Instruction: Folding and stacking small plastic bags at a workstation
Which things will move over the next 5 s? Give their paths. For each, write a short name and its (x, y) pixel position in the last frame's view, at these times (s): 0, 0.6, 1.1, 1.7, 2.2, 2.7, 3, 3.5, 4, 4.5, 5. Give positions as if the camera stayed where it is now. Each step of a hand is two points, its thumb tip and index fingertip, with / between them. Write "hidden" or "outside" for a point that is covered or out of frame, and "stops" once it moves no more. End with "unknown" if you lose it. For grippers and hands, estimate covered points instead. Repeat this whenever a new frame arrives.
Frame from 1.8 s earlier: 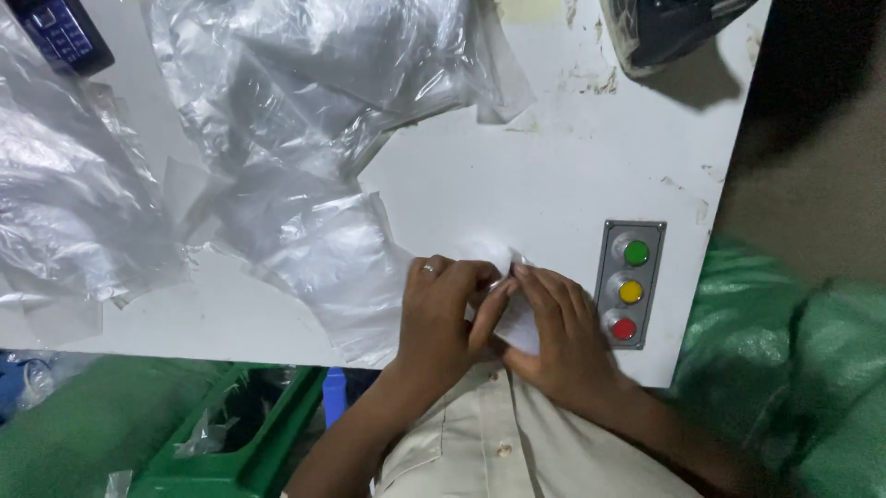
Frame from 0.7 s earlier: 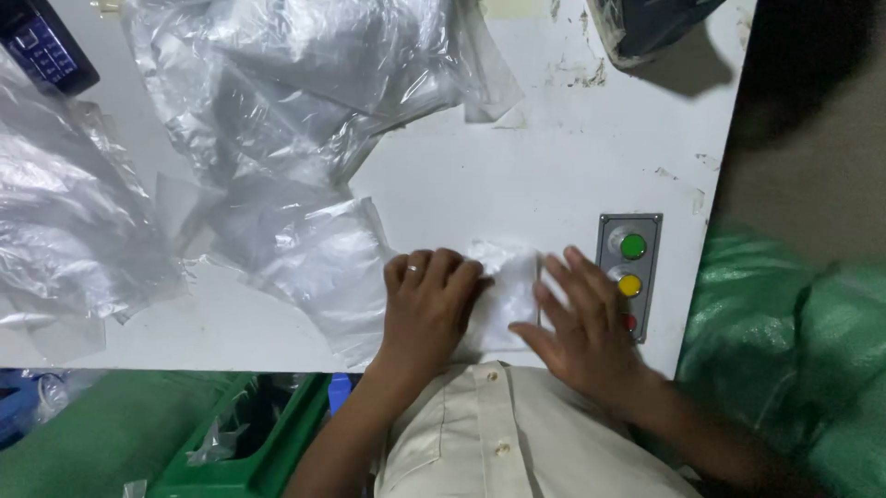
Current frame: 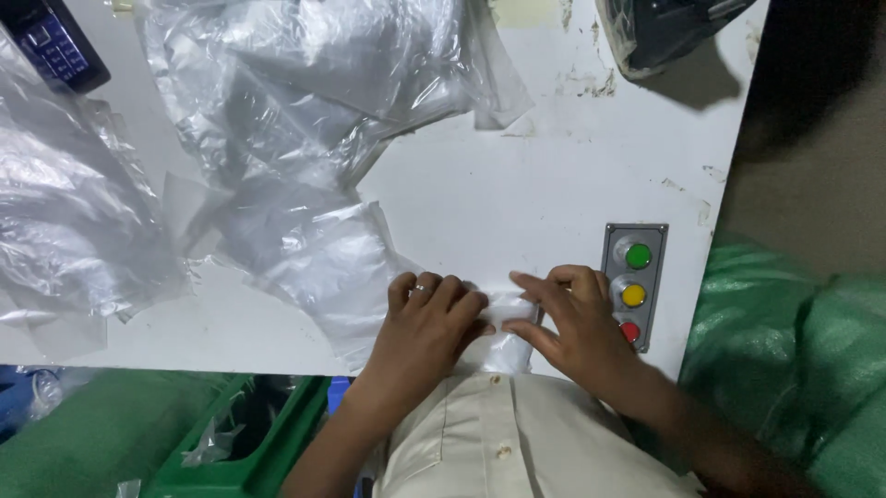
small packet of folded plastic bags: (501, 326) (495, 331) (498, 330) (502, 329) (502, 331) (507, 333) (493, 296) (486, 269) (526, 265) (527, 310) hidden
left hand: (482, 325)/(478, 306) (482, 305)/(467, 291) (487, 314)/(471, 312) (490, 322)/(480, 294) (489, 311)/(479, 309) (498, 310)/(479, 309) (480, 331)/(470, 339) (508, 309)/(508, 318) (547, 304)/(539, 313) (503, 311)/(497, 290) (439, 306)/(426, 305)
right hand: (511, 324)/(516, 272) (503, 313)/(514, 296) (504, 314)/(507, 292) (506, 321)/(508, 282) (511, 311)/(515, 295) (515, 302)/(515, 292) (703, 77)/(740, 69) (709, 53)/(729, 91) (556, 284)/(559, 301) (521, 304)/(547, 266) (643, 322)/(649, 311)

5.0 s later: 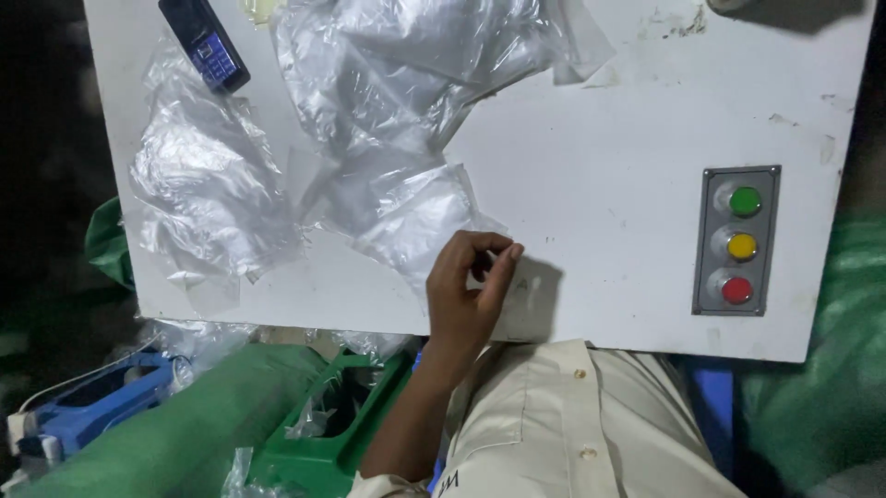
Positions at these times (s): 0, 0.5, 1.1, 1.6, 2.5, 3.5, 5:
bundle of clear plastic bags: (413, 221) (412, 244) (534, 339) (533, 270) (596, 241) (582, 259) (529, 221)
single clear plastic sleeve: hidden hidden hidden hidden (233, 219) (287, 224) (534, 218)
left hand: (522, 247)/(508, 247) (402, 220)/(303, 223) (504, 373)/(518, 345) (474, 271)/(459, 256) (235, 229)/(245, 239) (304, 237)/(304, 235) (601, 257)/(593, 245)
right hand: (747, 270)/(754, 257) (453, 241)/(451, 198) (564, 348)/(566, 342) (555, 271)/(545, 271) (568, 247)/(576, 211) (562, 265)/(568, 233) (591, 267)/(577, 268)

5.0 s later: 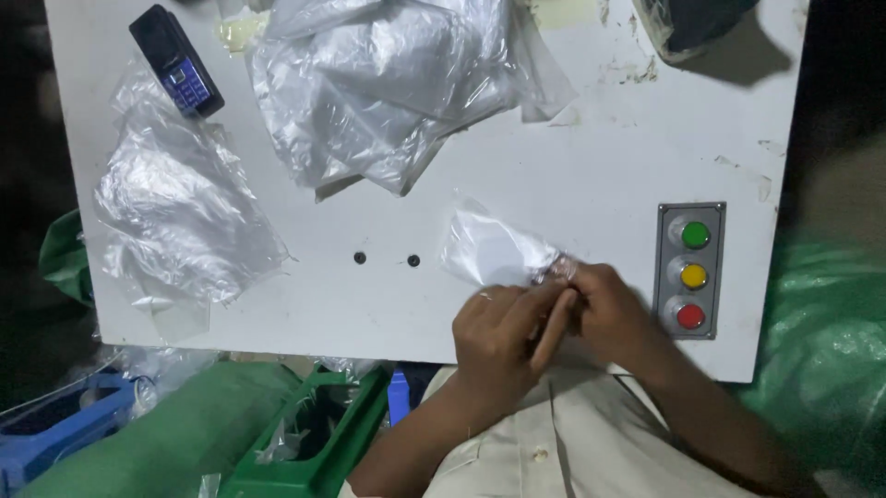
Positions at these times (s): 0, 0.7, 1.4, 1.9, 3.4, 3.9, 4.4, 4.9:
bundle of clear plastic bags: (501, 256) (503, 245) (618, 190) stops
bundle of clear plastic bags: hidden hidden hidden hidden (585, 303) (566, 376) (641, 319) (567, 329)
left hand: (568, 298)/(560, 286) (493, 229)/(483, 204) (178, 21)/(188, 8) outside (612, 305)/(581, 301) (554, 426)/(509, 435) (549, 371)/(507, 324) (562, 368)/(501, 371)
right hand: (561, 299)/(547, 301) (530, 228)/(514, 199) outside outside (656, 281)/(611, 251) (627, 383)/(604, 347) (623, 343)/(626, 321) (631, 375)/(695, 308)

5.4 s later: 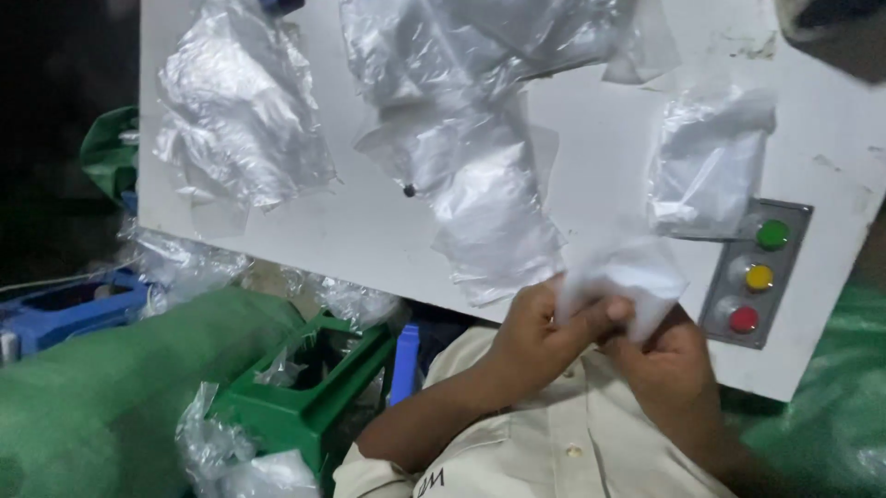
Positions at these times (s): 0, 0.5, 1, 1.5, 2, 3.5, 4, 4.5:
bundle of clear plastic bags: (623, 284) (629, 248) (581, 239) (583, 217) (590, 181) (646, 179) stops
bundle of clear plastic bags: (485, 201) (485, 201) (485, 201) (485, 201) (485, 201) (487, 192) (559, 331) (592, 247)
single clear plastic sleeve: hidden hidden (286, 157) (515, 220) (571, 190) hidden hidden hidden
left hand: (620, 307)/(620, 316) (297, 164)/(295, 171) (344, 174)/(288, 158) (481, 180)/(512, 208) (581, 195)/(572, 211) (473, 169)/(411, 149) (536, 365)/(549, 362) (535, 276)/(505, 222)
right hand: (603, 330)/(610, 307) (626, 249)/(613, 243) (575, 264)/(587, 243) (576, 243)/(583, 239) (579, 274)/(566, 220) (513, 259)/(513, 223) (581, 371)/(585, 368) (583, 276)/(584, 264)

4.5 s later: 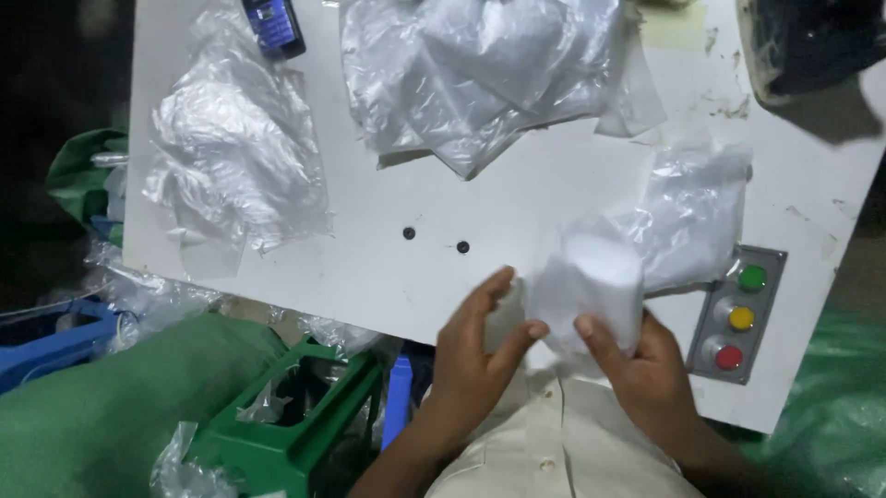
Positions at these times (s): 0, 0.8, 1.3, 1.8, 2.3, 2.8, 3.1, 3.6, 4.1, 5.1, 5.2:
bundle of clear plastic bags: (588, 290) (626, 287) (523, 316) (509, 291) (499, 272) (525, 255) (518, 270) (542, 327) (545, 337) (544, 270) (548, 271)
single clear plastic sleeve: hidden (283, 185) (491, 285) (495, 276) (499, 272) (525, 255) (518, 270) (542, 327) (544, 337) (543, 270) (548, 271)
left hand: (541, 327)/(507, 270) (258, 201)/(271, 220) (499, 305)/(481, 313) (528, 285)/(525, 297) (544, 304)/(535, 288) (533, 280)/(538, 238) (509, 252)/(502, 229) (542, 311)/(518, 280) (529, 309)/(522, 304) (538, 300)/(536, 305) (547, 302)/(545, 308)
right hand: (583, 323)/(581, 307) (609, 304)/(610, 263) (526, 321)/(528, 304) (550, 338)/(528, 312) (548, 332)/(547, 343) (566, 256)/(568, 241) (537, 254)/(524, 230) (557, 316)/(566, 252) (554, 310)/(564, 302) outside (876, 81)/outside

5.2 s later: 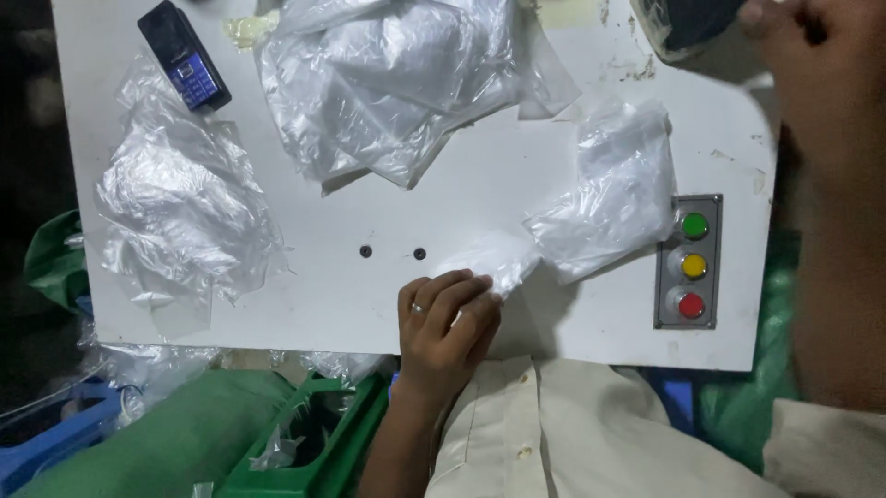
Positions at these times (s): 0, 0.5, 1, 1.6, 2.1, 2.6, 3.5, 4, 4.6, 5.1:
bundle of clear plastic bags: (626, 155) (626, 155) (626, 155) (626, 155) (626, 155) (626, 155) (626, 155) (626, 155) (626, 155) (648, 181)
bundle of clear plastic bags: (592, 232) (592, 232) (599, 241) (540, 257) (500, 264) (520, 312) (501, 262) (510, 243) (601, 285) hidden
bundle of clear plastic bags: (491, 263) (526, 244) hidden hidden hidden hidden hidden hidden hidden hidden
single clear plastic sleeve: (491, 263) (526, 244) hidden hidden hidden hidden hidden hidden hidden hidden
left hand: (497, 293)/(495, 298) (546, 287)/(535, 296) (577, 266)/(567, 264) (550, 298)/(542, 254) (489, 262)/(480, 242) (514, 300)/(496, 288) (486, 283)/(480, 287) (533, 273)/(531, 279) (598, 275)/(580, 281) (632, 165)/(615, 142)
right hand: (769, 23)/(798, 56) (553, 274)/(567, 298) (688, 299)/(705, 289) (580, 232)/(579, 236) (512, 324)/(498, 282) (527, 293)/(531, 278) (747, 60)/(756, 71) (734, 50)/(761, 85) (606, 269)/(618, 231) (647, 303)/(689, 281)

